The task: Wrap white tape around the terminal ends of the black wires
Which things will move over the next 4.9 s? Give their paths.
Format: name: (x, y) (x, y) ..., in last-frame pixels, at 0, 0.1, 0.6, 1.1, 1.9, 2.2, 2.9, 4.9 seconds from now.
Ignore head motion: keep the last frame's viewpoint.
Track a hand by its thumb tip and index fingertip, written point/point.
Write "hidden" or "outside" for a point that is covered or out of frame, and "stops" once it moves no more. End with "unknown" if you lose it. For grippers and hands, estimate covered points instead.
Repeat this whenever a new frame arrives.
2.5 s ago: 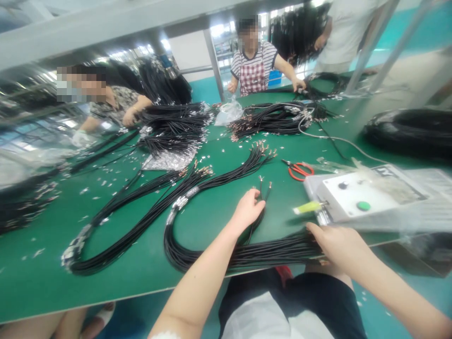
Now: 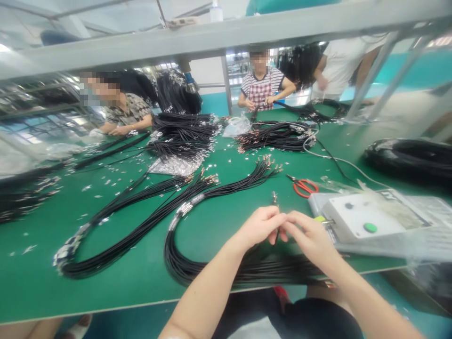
lime-green spring clip: (320, 219) (317, 221) (307, 226) (309, 226) (308, 225) (311, 226) stops
black wire with terminal: (276, 241) (278, 244) (273, 251) (280, 249) (282, 243) (284, 245) (274, 243) hidden
left hand: (290, 216)/(279, 226) (290, 218)/(282, 229) (289, 214)/(287, 220) (294, 221)/(297, 228) (305, 218)/(298, 230) (306, 219)/(298, 231) (294, 219)/(288, 228) (321, 269)/(317, 255)
right hand: (283, 221)/(284, 237) (288, 222)/(287, 235) (316, 225)/(314, 228) (322, 225)/(313, 225) (323, 225)/(313, 227) (318, 222)/(309, 217) (320, 203)/(313, 204) unknown

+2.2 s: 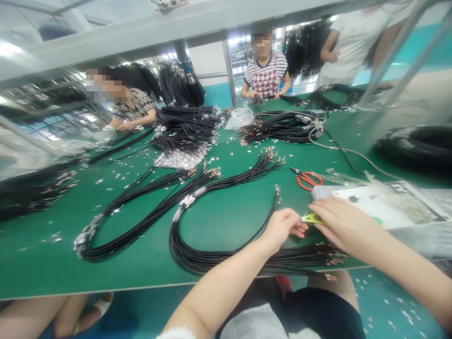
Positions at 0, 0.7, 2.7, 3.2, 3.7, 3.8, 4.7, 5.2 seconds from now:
black wire with terminal: (284, 236) (273, 235) hidden hidden hidden hidden hidden hidden
black wire with terminal: hidden hidden (309, 247) (304, 236) (298, 232) (297, 232) (287, 248) (279, 238)
left hand: (307, 212)/(299, 224) (295, 211)/(288, 221) (319, 261)/(316, 247) (305, 239)/(300, 239) (304, 235)/(295, 236) (304, 235)/(295, 236) (297, 224)/(285, 240) (297, 213)/(290, 222)
right hand: (319, 215)/(310, 210) (322, 195)/(315, 197) unknown

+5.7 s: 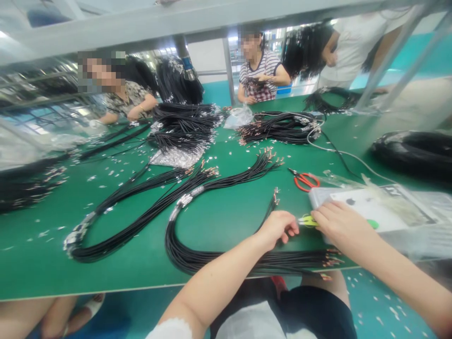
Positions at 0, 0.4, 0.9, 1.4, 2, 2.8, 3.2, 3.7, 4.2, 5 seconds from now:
black wire with terminal: (281, 236) (283, 232) (282, 234) (281, 239) (264, 229) (259, 221) hidden hidden hidden hidden
black wire with terminal: hidden hidden hidden hidden hidden hidden (318, 255) (341, 253) (352, 257) (300, 230)
left hand: (298, 219)/(294, 226) (297, 218)/(296, 227) (299, 220)/(297, 229) (298, 221)/(295, 233) (282, 209)/(280, 220) (270, 208)/(274, 200) (315, 262)/(326, 252) (349, 266)/(344, 261) (348, 265)/(340, 254) (312, 226)/(300, 228)
right hand: (320, 216)/(320, 225) (320, 216)/(321, 227) (318, 218)/(319, 227) (327, 197)/(322, 195) (333, 201)/(326, 196) (322, 246)/(313, 255) (345, 257)/(331, 259) (350, 250)/(349, 264) (364, 245)/(351, 255) (299, 213)/(298, 222)

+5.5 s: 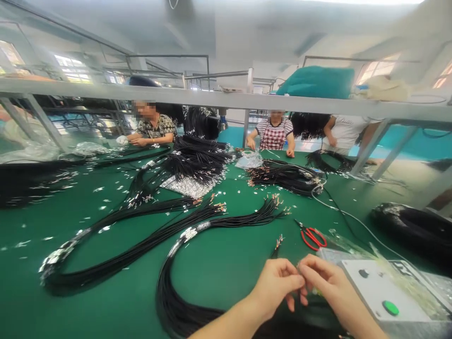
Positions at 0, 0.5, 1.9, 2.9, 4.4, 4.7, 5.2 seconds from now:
black wire with terminal: (297, 292) (293, 294) (293, 296) (294, 305) (296, 318) (295, 322) (292, 326)
left hand: (310, 279)/(298, 280) (312, 283)/(299, 281) (309, 278)/(293, 276) (306, 281)/(295, 288) (316, 285)/(309, 295) (315, 283)/(309, 296) (307, 281)/(298, 291)
right hand: (298, 263)/(300, 274) (297, 270)/(303, 284) (303, 269)/(300, 272) (313, 283)/(313, 297) (336, 288)/(334, 300) (333, 272)/(324, 264) (333, 264)/(326, 262)

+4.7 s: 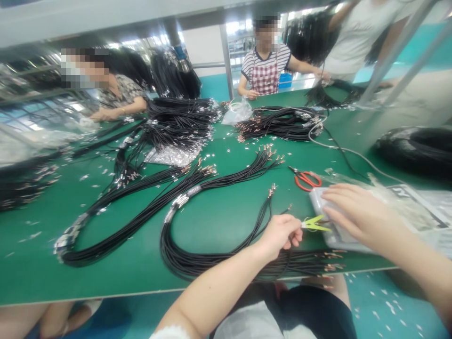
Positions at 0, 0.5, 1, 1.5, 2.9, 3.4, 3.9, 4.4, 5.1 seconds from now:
black wire with terminal: (285, 253) (282, 257) (263, 232) (261, 223) hidden hidden hidden hidden hidden
black wire with terminal: hidden hidden hidden hidden (280, 237) (280, 243) (281, 246) (293, 254) (287, 245)
left hand: (306, 221)/(299, 232) (298, 221)/(289, 230) (258, 187)/(251, 199) (276, 209)/(275, 204) (298, 221)/(286, 223) (296, 220)/(286, 222) (299, 222)/(282, 227) (302, 240)/(293, 249) (295, 214)/(294, 225)

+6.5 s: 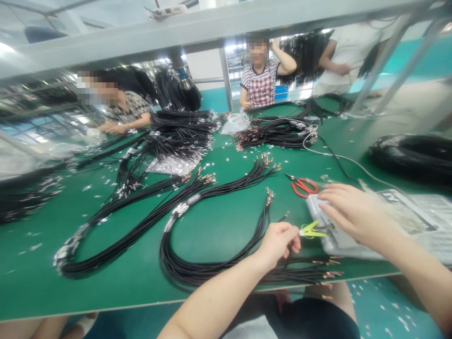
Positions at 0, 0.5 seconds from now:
left hand: (304, 227)/(297, 241) (293, 226)/(284, 237)

